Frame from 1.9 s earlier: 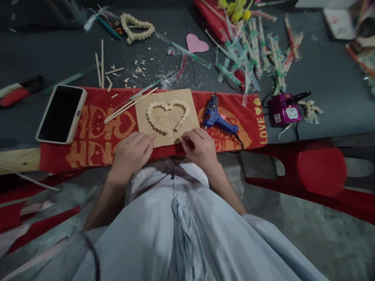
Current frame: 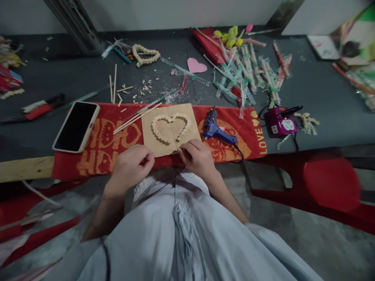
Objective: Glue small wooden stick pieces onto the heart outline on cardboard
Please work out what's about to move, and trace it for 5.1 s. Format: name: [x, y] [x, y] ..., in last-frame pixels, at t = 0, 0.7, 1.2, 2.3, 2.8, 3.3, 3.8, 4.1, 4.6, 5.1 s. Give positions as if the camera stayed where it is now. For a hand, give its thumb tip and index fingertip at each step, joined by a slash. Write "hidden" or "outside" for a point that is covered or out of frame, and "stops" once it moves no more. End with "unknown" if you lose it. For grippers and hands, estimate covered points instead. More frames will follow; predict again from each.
blue hot glue gun: [214, 130] [214, 130] [214, 130] [216, 128] [214, 128] [228, 119] [242, 119] [230, 123] [229, 123] [225, 133]
small wooden stick piece: hidden hidden hidden hidden hidden [164, 154] [169, 143] [169, 143] [169, 143] [163, 142]
left hand: [150, 154]/[146, 164] [151, 142]/[147, 148] [137, 94]/[140, 94] [146, 92]/[145, 93] [155, 141]/[154, 140] [162, 153]/[165, 152] [161, 150]/[169, 142] [161, 151]/[170, 143] [161, 150]/[169, 142] [159, 147]/[163, 142]
right hand: [179, 148]/[179, 152] [201, 137]/[200, 140] [194, 138]/[194, 142] [224, 136]/[227, 129] [216, 136]/[219, 125] [227, 126]/[227, 122] [233, 133]/[228, 134] [220, 135]/[221, 133] [217, 134]/[221, 139] [216, 141]/[217, 151]

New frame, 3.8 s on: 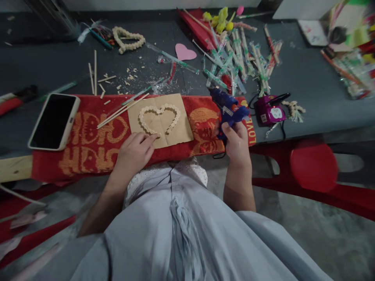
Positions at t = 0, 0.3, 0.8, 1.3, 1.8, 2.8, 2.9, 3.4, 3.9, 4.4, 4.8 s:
blue hot glue gun: [229, 108] [217, 112] [217, 112] [212, 123] [203, 134] [204, 138] [200, 139] [187, 144] stops
small wooden stick piece: [158, 137] [158, 136] [158, 136] [151, 135] [151, 136] [144, 138] stops
left hand: [150, 144]/[158, 135] [150, 145]/[160, 137] [150, 144]/[158, 136] [147, 141]/[151, 136] [152, 138]/[148, 136] [146, 137]/[140, 137] [147, 137]/[140, 137] [151, 140]/[138, 139] [151, 140]/[137, 140] stops
right hand: [221, 123]/[217, 125] [208, 126]/[211, 123] [206, 125]/[211, 130] [204, 132]/[207, 142] [201, 145]/[200, 160] [200, 149]/[199, 160] [197, 151]/[196, 163] [187, 157]/[182, 163] [187, 157]/[185, 169] [186, 158]/[186, 170] [187, 158]/[187, 172]

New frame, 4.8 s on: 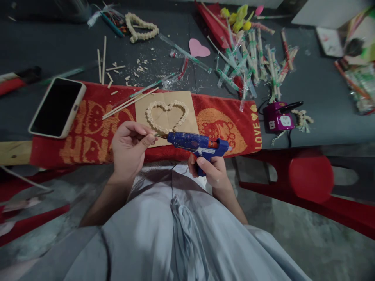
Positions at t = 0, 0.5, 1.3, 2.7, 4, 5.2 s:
blue hot glue gun: [196, 144] [198, 145] [218, 114] [219, 118] stops
small wooden stick piece: [156, 135] [155, 134] [148, 128] [123, 124] [146, 143] [150, 143]
small wooden stick piece: hidden hidden hidden [146, 49] [153, 141] [153, 144]
left hand: [159, 135]/[143, 135] [158, 135]/[142, 134] [149, 127]/[135, 126] [125, 124]/[114, 127] [149, 145]/[133, 147] [149, 146]/[144, 154]
right hand: [196, 158]/[194, 172] [198, 159]/[189, 165] [223, 120]/[231, 111] [152, 57]/[150, 60] [153, 143]/[166, 136] [160, 142]/[158, 142]

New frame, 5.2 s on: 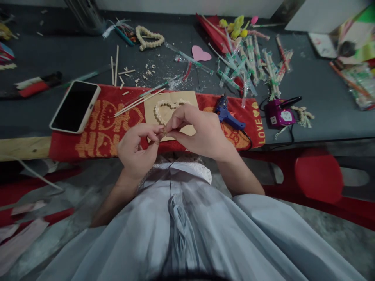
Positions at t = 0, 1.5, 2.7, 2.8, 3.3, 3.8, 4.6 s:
small wooden stick piece: [162, 131] [164, 133] [164, 127] [166, 128] [166, 127] [165, 125] [173, 127]
small wooden stick piece: [165, 132] [168, 133] [165, 128] [168, 128] [167, 128] [167, 126] [174, 128]
left hand: [161, 134]/[157, 141] [167, 134]/[154, 136] [146, 123]/[155, 137] [146, 122]/[153, 138] [167, 129]/[167, 135] [167, 127]/[163, 126] [181, 130]/[170, 135]

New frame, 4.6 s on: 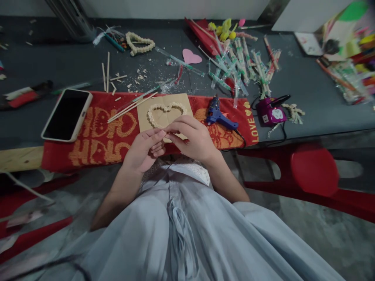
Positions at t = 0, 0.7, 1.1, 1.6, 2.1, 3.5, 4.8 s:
blue hot glue gun: [216, 115] [216, 115] [216, 115] [216, 115] [216, 115] [216, 112] [208, 137]
small wooden stick piece: [165, 132] [169, 133] [170, 132] [176, 130] [174, 135] [175, 135] [167, 128]
small wooden stick piece: [166, 133] [171, 134] [171, 133] [177, 131] [175, 135] [176, 135] [168, 128]
left hand: [172, 134]/[163, 140] [175, 137]/[164, 142] [173, 136]/[168, 138] [159, 131]/[158, 134] [180, 136]/[173, 135] [179, 137]/[175, 136] [172, 130]/[166, 129]
right hand: [168, 134]/[162, 133] [172, 135]/[168, 136] [174, 134]/[170, 135] [177, 132]/[176, 132] [175, 134]/[173, 135] [218, 120]/[221, 112] [207, 150]/[201, 154]

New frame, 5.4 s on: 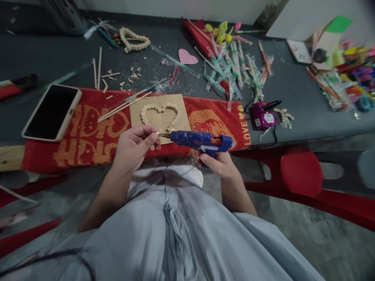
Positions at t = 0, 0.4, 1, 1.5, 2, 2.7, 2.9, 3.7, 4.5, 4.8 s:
blue hot glue gun: [200, 142] [201, 141] [220, 121] [208, 111] [207, 119] stops
small wooden stick piece: [157, 133] [157, 133] [153, 128] [141, 124] [130, 123] [125, 125] [121, 122] [132, 125] [138, 129] [143, 130]
small wooden stick piece: [158, 133] [158, 133] [154, 128] [142, 124] [130, 123] [126, 125] [122, 122] [134, 125] [139, 129] [144, 130]
small wooden stick piece: hidden hidden hidden hidden hidden hidden [133, 70] [145, 123] [148, 128] [149, 131]
left hand: [164, 134]/[156, 134] [163, 130]/[155, 133] [159, 129]/[152, 129] [144, 124]/[143, 126] [130, 122]/[133, 127] [125, 123]/[128, 127] [121, 120]/[124, 125] [132, 125]/[132, 122] [142, 129]/[139, 129] [145, 129]/[141, 130]
right hand: [198, 157]/[196, 160] [199, 156]/[195, 159] [213, 133]/[214, 132] [212, 114]/[216, 102] [151, 76]/[151, 79] [140, 72]/[141, 75] [135, 72]/[136, 74] [145, 123]/[144, 119] [148, 130]/[147, 129] [148, 133]/[149, 124]

